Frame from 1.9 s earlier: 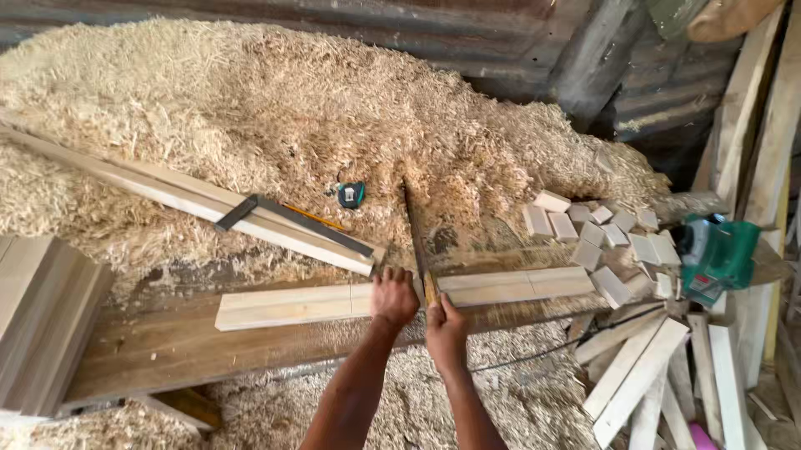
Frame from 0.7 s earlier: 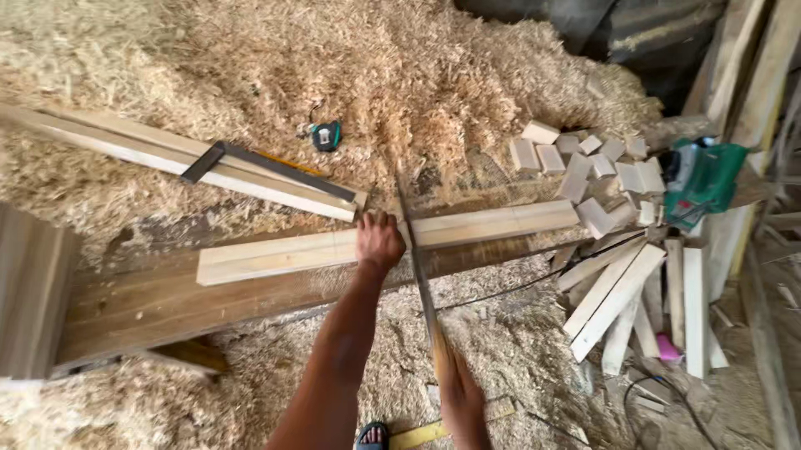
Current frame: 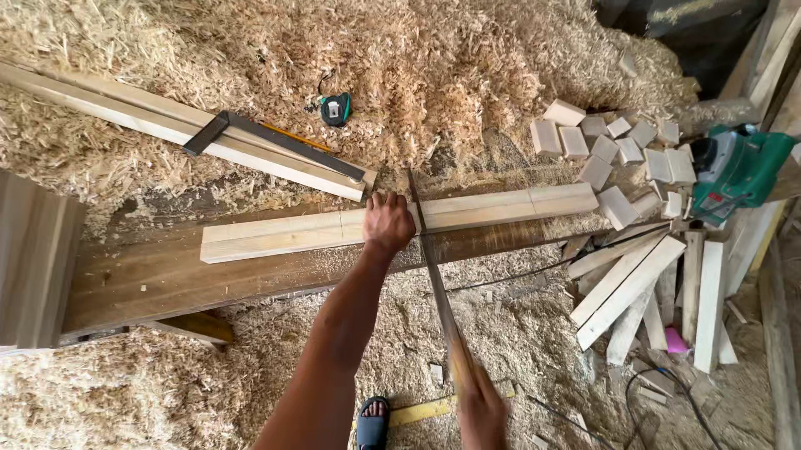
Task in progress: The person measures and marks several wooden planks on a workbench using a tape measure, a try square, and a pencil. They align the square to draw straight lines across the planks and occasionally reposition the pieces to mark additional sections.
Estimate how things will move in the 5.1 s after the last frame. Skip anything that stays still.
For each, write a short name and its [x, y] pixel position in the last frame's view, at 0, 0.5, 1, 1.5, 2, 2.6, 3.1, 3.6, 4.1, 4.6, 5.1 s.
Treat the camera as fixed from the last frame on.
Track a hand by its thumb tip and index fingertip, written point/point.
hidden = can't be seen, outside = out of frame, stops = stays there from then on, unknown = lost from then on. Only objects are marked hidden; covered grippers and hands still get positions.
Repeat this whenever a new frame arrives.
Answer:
hand saw with wooden handle: [437, 285] [436, 285] [416, 176] [444, 306] [443, 301] [429, 249] [416, 181] [452, 139] [476, 124] [478, 131] [478, 131]
pair of pale wooden planks: [508, 206] [510, 210] [514, 209] [510, 207] [510, 213] [514, 219] [513, 216] [527, 213] [504, 215] [495, 218] [498, 221]
left hand: [407, 215]/[401, 201] [407, 219]/[400, 208] [418, 218]/[405, 200] [407, 202]/[399, 218] [411, 201]/[400, 215] [415, 205]/[406, 220] [418, 222]/[408, 211] [436, 218]/[423, 198] [476, 201]/[463, 181] [494, 237]/[479, 197] [490, 245]/[484, 207]
right hand: [466, 339]/[451, 337] [462, 345]/[450, 339] [433, 245]/[438, 232] [481, 365]/[476, 343] [462, 351]/[458, 335] [455, 311]/[448, 300] [434, 232]/[441, 217] [473, 196]/[477, 180] [485, 179]/[483, 158] [488, 230]/[482, 192] [500, 241]/[489, 204]

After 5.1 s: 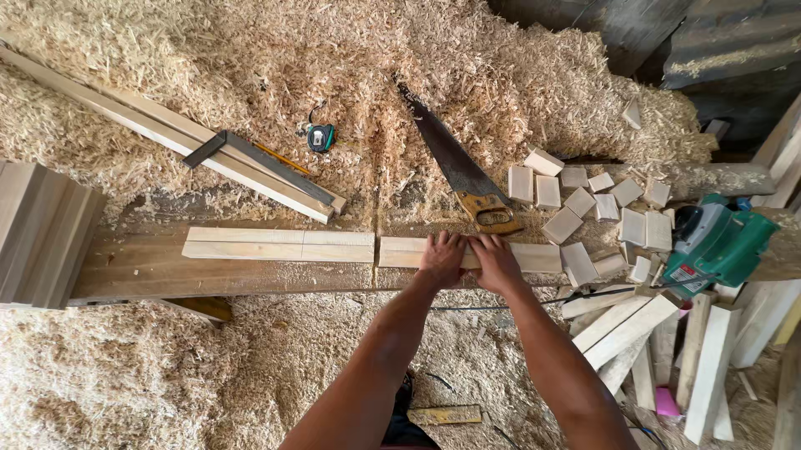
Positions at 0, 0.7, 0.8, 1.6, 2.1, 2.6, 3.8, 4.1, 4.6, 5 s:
pair of pale wooden planks: [469, 255] [382, 266] [357, 271] [285, 276] [284, 275] [282, 272] [282, 271] [280, 272] stops
left hand: [464, 275]/[465, 237] [391, 278]/[388, 241] [370, 283]/[367, 247] [312, 288]/[309, 247] [310, 283]/[303, 241] stops
right hand: [477, 273]/[471, 235] [399, 279]/[398, 240] [381, 282]/[376, 243] [322, 285]/[321, 247] [320, 286]/[329, 247] [365, 281]/[411, 243] [370, 282]/[414, 255] [370, 281]/[410, 260] stops

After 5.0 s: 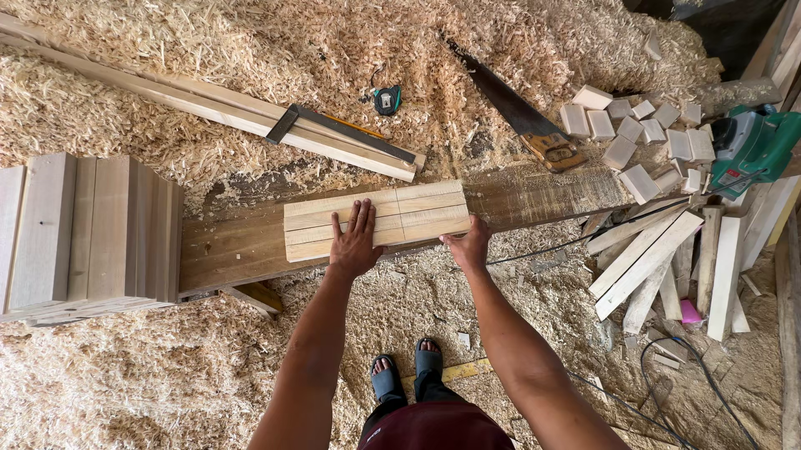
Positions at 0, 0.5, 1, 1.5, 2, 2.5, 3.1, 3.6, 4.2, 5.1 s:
metal try square: [338, 126] [338, 126] [338, 126] [338, 126] [343, 131] [410, 144] [447, 177] [465, 191] [452, 194] [455, 194]
left hand: [386, 248]/[372, 206] [387, 248]/[374, 206] [399, 248]/[378, 204] [345, 175]/[320, 145] [305, 141]/[280, 113] [359, 163]/[346, 167] [444, 212]/[432, 221] [445, 216]/[435, 201] [397, 205]/[382, 185] [302, 201]/[269, 202]
right hand: [438, 235]/[471, 211] [437, 233]/[473, 204] [384, 190]/[396, 164] [349, 173]/[346, 163] [318, 150]/[323, 135] [366, 163]/[384, 151] [460, 209]/[455, 208] [470, 229]/[467, 230] [461, 231]/[459, 216] [461, 235]/[465, 210]

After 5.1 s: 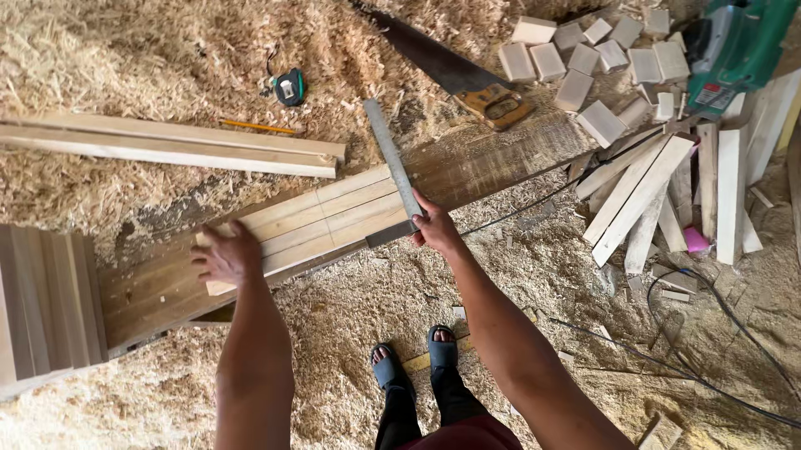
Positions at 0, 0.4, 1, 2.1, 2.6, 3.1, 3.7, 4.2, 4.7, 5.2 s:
pair of pale wooden planks: [298, 215] [300, 214] [324, 205] [326, 200] [340, 196] stops
pair of pale wooden planks: [308, 244] [310, 242] [332, 235] [336, 230] [349, 224] stops
metal try square: [398, 172] [399, 170] [420, 166] [422, 165] [432, 163] [432, 163] [427, 165] [423, 163] [422, 163] [437, 149]
left hand: [230, 218]/[197, 225] [236, 223]/[216, 226] [254, 219]/[219, 222] [261, 218]/[236, 214] [319, 206]/[308, 190] [334, 204]/[318, 182] [332, 205]/[315, 182] [323, 205]/[307, 184] [324, 206]/[307, 186] [340, 204]/[323, 181]
right hand: [414, 216]/[415, 187] [417, 216]/[419, 188] [436, 210]/[436, 182] [439, 209]/[438, 181] [449, 206]/[448, 179] [448, 209]/[448, 178] [442, 211]/[443, 180] [435, 211]/[436, 178] [434, 211]/[436, 177] [457, 202]/[455, 195]

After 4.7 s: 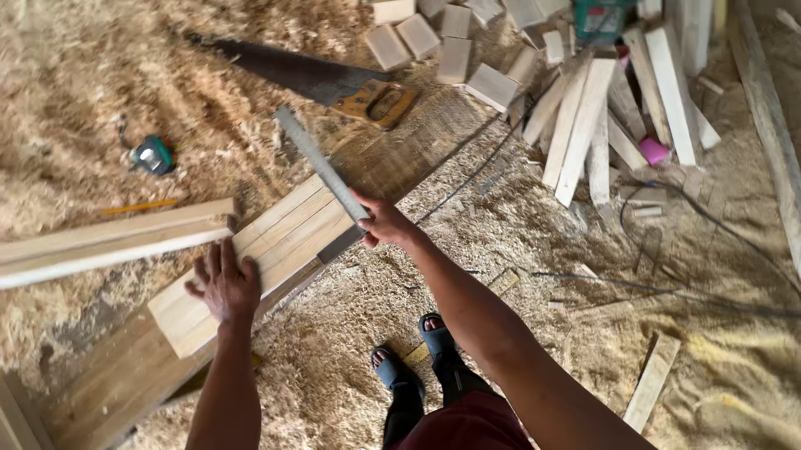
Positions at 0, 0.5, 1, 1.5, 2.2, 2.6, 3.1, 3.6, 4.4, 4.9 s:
pair of pale wooden planks: [243, 252] [243, 252] [243, 252] [244, 247] [264, 230] [281, 214] [275, 217] stops
pair of pale wooden planks: [264, 275] [264, 275] [264, 275] [264, 273] [281, 257] [297, 241] [288, 245] stops
metal try square: [332, 177] [339, 160] [291, 207] [315, 194] [316, 190] [315, 187] [312, 190] [309, 189] [300, 177] [324, 185]
left hand: [248, 253]/[226, 237] [262, 246]/[239, 227] [287, 247]/[255, 219] [296, 292]/[266, 226] [312, 272]/[284, 212] [323, 259]/[296, 197] [341, 273]/[323, 209] [335, 263]/[328, 212] [342, 252]/[330, 210] [351, 249]/[349, 221]
right hand: [361, 221]/[353, 185] [376, 207]/[374, 199] [327, 248]/[328, 249] [352, 238]/[352, 237] [352, 231]/[354, 231] [351, 225]/[352, 226] [342, 227]/[344, 231] [347, 231]/[345, 230] [251, 196]/[252, 191] [207, 199]/[198, 196]

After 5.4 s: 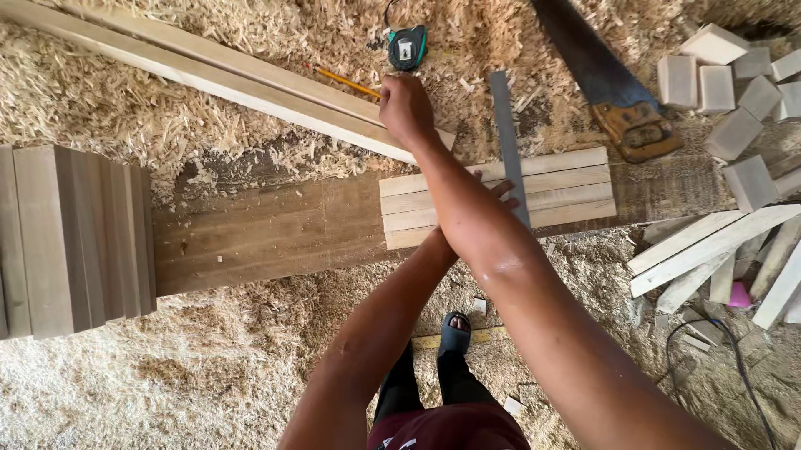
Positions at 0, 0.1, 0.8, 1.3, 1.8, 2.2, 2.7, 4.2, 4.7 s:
metal try square: [512, 160] [513, 160] [509, 150] [507, 182] [497, 156] [492, 155] [490, 152] [364, 55] [356, 43]
yellow pencil: [352, 84] [351, 84] [352, 86] [519, 101] [558, 158] [551, 212] [546, 230] [400, 71] [410, 66]
left hand: [505, 234]/[519, 203] [505, 236]/[520, 202] [493, 242]/[516, 197] [481, 251]/[507, 191] [471, 238]/[499, 183] [465, 233]/[493, 178] [465, 227]/[492, 174] [379, 126]/[398, 96] [407, 99]/[405, 86]
right hand: [384, 92]/[384, 95] [384, 94]/[384, 95] [374, 102]/[383, 109] [465, 126]/[472, 126] [513, 144]/[513, 137] [510, 182]/[511, 182] [503, 230]/[503, 233] [391, 99]/[387, 96] [411, 92]/[410, 89]

